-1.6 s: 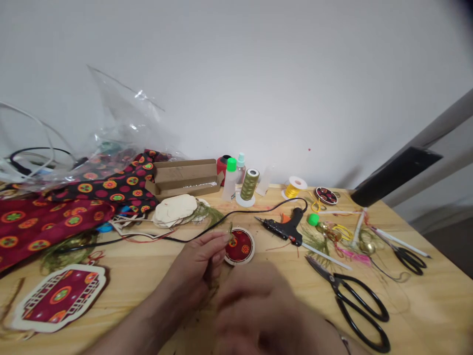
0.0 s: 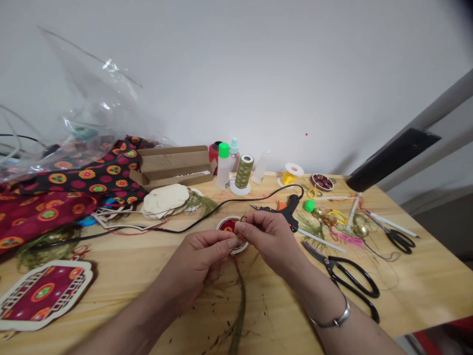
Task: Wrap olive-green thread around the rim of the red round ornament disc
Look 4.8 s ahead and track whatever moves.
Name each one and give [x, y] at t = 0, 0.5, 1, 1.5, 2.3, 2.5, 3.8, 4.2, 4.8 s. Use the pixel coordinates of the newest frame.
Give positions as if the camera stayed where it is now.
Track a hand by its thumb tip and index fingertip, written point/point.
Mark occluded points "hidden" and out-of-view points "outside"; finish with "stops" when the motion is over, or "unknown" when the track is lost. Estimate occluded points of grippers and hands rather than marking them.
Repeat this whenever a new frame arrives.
left hand: [238, 239]/[242, 245] [237, 237]/[241, 243] [238, 236]/[242, 240] [239, 238]/[243, 241] [236, 238]/[239, 244] [237, 237]/[240, 244] [244, 248]/[249, 254] [244, 247]/[253, 250] [216, 222]/[220, 205]

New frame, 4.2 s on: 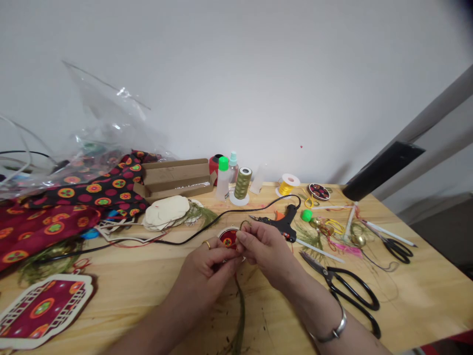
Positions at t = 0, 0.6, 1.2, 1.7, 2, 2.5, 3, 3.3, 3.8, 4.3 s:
olive-green thread bundle: [242, 237] [236, 242] [234, 245] [233, 245] [233, 246] [233, 245] [230, 239] [229, 237] [219, 240] [220, 237]
left hand: [244, 258]/[252, 261] [217, 234]/[221, 217] [235, 251]/[243, 239] [236, 248]/[238, 251] [235, 251]/[236, 254] [234, 251]/[235, 254] [230, 244]/[231, 245] [229, 241]/[229, 242] [223, 238]/[219, 240] [227, 240]/[220, 246]
right hand: [237, 232]/[243, 244] [235, 242]/[242, 253] [233, 243]/[237, 252] [234, 243]/[236, 248] [231, 244]/[236, 250] [232, 245]/[235, 250] [238, 237]/[226, 237] [241, 237]/[236, 245] [228, 275]/[226, 284] [229, 271]/[225, 270]

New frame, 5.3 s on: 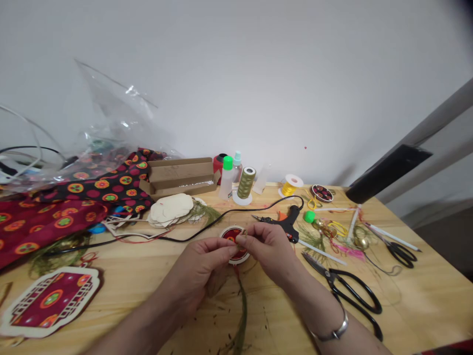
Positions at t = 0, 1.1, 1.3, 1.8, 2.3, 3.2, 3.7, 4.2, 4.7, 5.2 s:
olive-green thread bundle: [238, 244] [240, 241] [238, 241] [236, 236] [236, 239] [251, 226] [246, 233] [238, 239] [236, 240] [237, 243]
left hand: [241, 249]/[243, 248] [241, 247]/[245, 247] [242, 247]/[245, 245] [239, 243]/[243, 244] [238, 243]/[241, 248] [241, 259]/[250, 263] [223, 236]/[226, 229] [235, 243]/[247, 236] [239, 245]/[244, 250] [241, 247]/[243, 251]
right hand: [237, 239]/[241, 246] [240, 238]/[246, 246] [240, 237]/[243, 245] [236, 241]/[234, 247] [237, 238]/[238, 246] [246, 226]/[251, 237] [241, 236]/[247, 247] [237, 243]/[239, 251] [235, 241]/[240, 248] [234, 242]/[241, 246]

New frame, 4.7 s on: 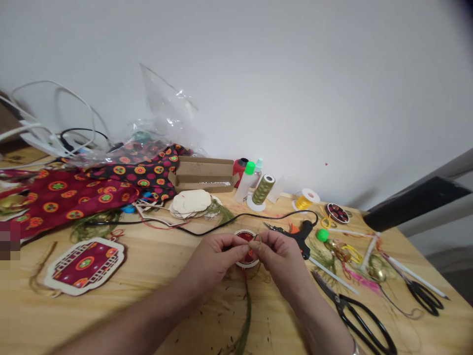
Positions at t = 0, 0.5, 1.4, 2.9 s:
left hand: [254, 248]/[258, 254] [256, 250]/[257, 255] [250, 241]/[251, 246] [255, 250]/[255, 258]

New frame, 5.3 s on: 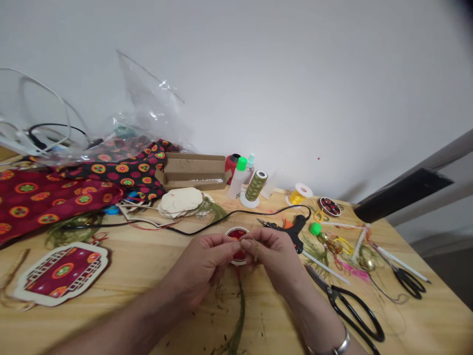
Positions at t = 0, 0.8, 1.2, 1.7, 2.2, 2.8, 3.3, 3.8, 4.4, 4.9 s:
olive-green thread bundle: [241, 243] [245, 244] [242, 242] [250, 241] [249, 241] [255, 240] [247, 244] [248, 245] [250, 246] [245, 244]
right hand: [241, 242]/[242, 246] [246, 241]/[246, 249] [243, 242]/[242, 247] [246, 241]/[246, 246] [258, 232]/[256, 237] [251, 234]/[255, 245] [245, 246]/[245, 253] [245, 242]/[247, 247] [244, 245]/[253, 251] [243, 243]/[249, 249]

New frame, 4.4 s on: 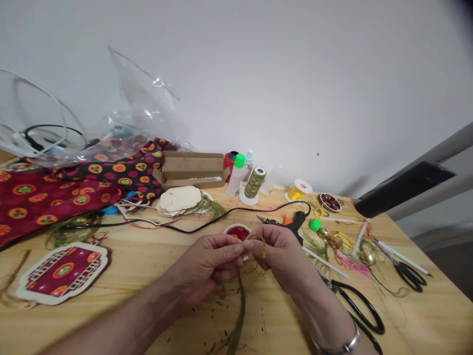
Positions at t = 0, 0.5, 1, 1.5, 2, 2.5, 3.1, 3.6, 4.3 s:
olive-green thread bundle: [248, 243] [243, 241] [241, 234] [233, 232] [243, 233] [243, 239] stops
left hand: [246, 246]/[246, 255] [244, 244]/[246, 249] [239, 234]/[242, 237] [235, 231]/[234, 236] [238, 236]/[239, 243] [242, 240]/[245, 245] [247, 244]/[250, 247] [247, 244]/[246, 253] [241, 246]/[240, 247]
right hand: [242, 242]/[250, 247] [241, 240]/[247, 245] [250, 236]/[245, 243] [229, 270]/[229, 285] [242, 236]/[242, 226] [239, 239]/[238, 236] [244, 237]/[245, 241] [251, 237]/[246, 240] [250, 239]/[243, 243]

